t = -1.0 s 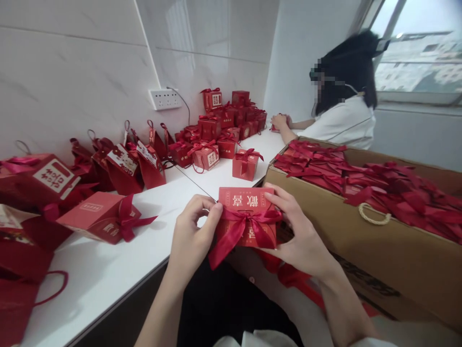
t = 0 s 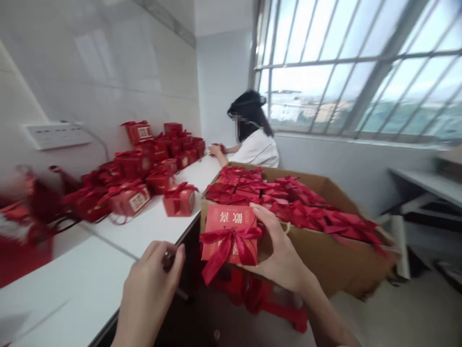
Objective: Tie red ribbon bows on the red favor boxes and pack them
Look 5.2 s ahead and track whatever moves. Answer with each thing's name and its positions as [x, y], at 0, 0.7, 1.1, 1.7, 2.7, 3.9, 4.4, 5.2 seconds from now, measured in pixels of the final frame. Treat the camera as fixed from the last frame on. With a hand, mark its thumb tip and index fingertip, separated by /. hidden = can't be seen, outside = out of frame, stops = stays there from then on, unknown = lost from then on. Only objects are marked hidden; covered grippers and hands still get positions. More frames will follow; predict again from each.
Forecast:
red favor box with ribbon bow: [231, 234] [366, 180] [357, 176] [361, 181] [329, 194] [272, 174] hidden hidden
left hand: [180, 245]/[176, 257] [264, 218]/[263, 222] [317, 198]/[318, 188] [295, 204]/[302, 196] [287, 202]/[303, 190] [288, 194]/[281, 187] [287, 229]/[290, 230] outside
right hand: [240, 263]/[254, 209] [354, 195]/[399, 166] [355, 185]/[379, 162] [387, 176]/[366, 178] [334, 206]/[336, 184] [277, 182]/[267, 172] [270, 172]/[265, 169] outside

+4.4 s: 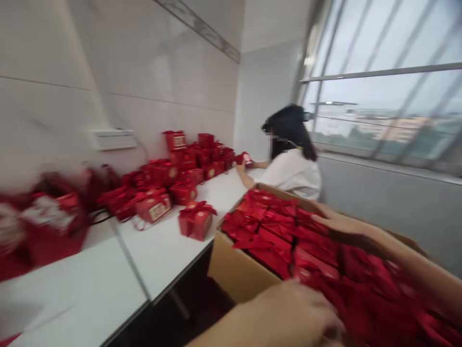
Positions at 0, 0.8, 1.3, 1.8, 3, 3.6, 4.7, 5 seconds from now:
left hand: [332, 335]/[336, 332] outside outside unknown
right hand: [310, 213]/[302, 204] outside outside outside unknown

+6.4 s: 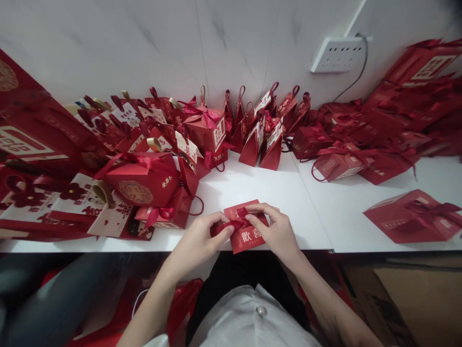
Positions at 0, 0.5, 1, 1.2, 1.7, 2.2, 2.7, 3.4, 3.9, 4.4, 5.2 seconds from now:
left hand: [232, 224]/[231, 231] [234, 220]/[234, 223] [237, 218]/[224, 226] [233, 218]/[218, 230] [217, 226]/[226, 225] [236, 233]/[233, 224] [240, 236]/[236, 232] [229, 219]/[230, 221] [250, 208]/[245, 211] [244, 199]/[242, 201] [240, 218]/[242, 216]
right hand: [248, 213]/[245, 208] [247, 213]/[242, 210] [245, 210]/[238, 210] [245, 210]/[239, 211] [247, 212]/[241, 214] [247, 213]/[241, 213] [246, 212]/[241, 213] [244, 211]/[241, 213] [248, 214]/[243, 216] [247, 213]/[241, 218] [247, 213]/[247, 216]

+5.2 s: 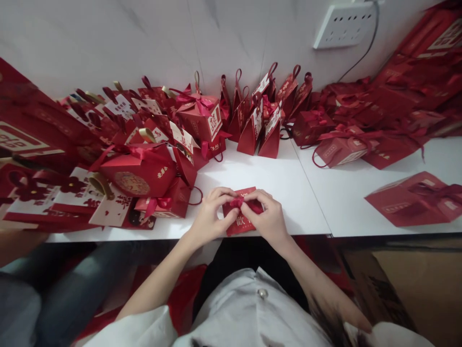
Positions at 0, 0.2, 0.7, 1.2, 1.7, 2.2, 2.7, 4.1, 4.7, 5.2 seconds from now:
left hand: [236, 208]/[239, 206] [236, 202]/[239, 207] [238, 201]/[238, 213] [238, 201]/[237, 216] [236, 203]/[234, 219] [236, 202]/[231, 222] [231, 204]/[236, 206] [233, 214]/[235, 218] [231, 210]/[231, 215] [226, 206]/[226, 213]
right hand: [243, 203]/[242, 206] [244, 202]/[243, 205] [244, 199]/[241, 205] [252, 213]/[247, 215] [249, 210]/[245, 213] [247, 210]/[243, 212] [250, 214]/[245, 212] [250, 218]/[245, 221] [252, 217]/[248, 220] [254, 216]/[253, 219]

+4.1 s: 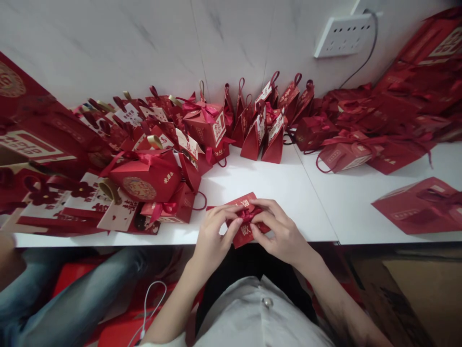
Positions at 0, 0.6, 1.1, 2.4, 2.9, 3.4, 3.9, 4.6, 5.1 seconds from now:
red favor box with ribbon bow: [245, 220] [246, 219] [245, 220] [246, 237] [247, 224] stops
left hand: [239, 219]/[240, 223] [236, 215]/[236, 221] [231, 211]/[231, 219] [213, 247]/[206, 224] [222, 214]/[224, 202] [222, 213]/[226, 203] [222, 213]/[226, 205] [224, 214]/[228, 206] [216, 214]/[222, 208]

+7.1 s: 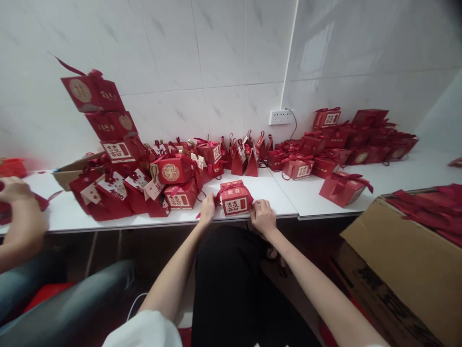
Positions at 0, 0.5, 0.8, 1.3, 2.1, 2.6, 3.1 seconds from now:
left hand: [217, 190]/[219, 198] [209, 191]/[218, 200] [210, 191]/[217, 201] [215, 194]/[217, 205] [213, 194]/[216, 203] [216, 196]/[217, 206] [219, 199]/[222, 206]
right hand: [254, 208]/[252, 207] [256, 193]/[259, 198] [261, 192]/[261, 200] [260, 194]/[262, 202] [262, 193]/[262, 202] [262, 194]/[264, 202] [265, 196]/[267, 202]

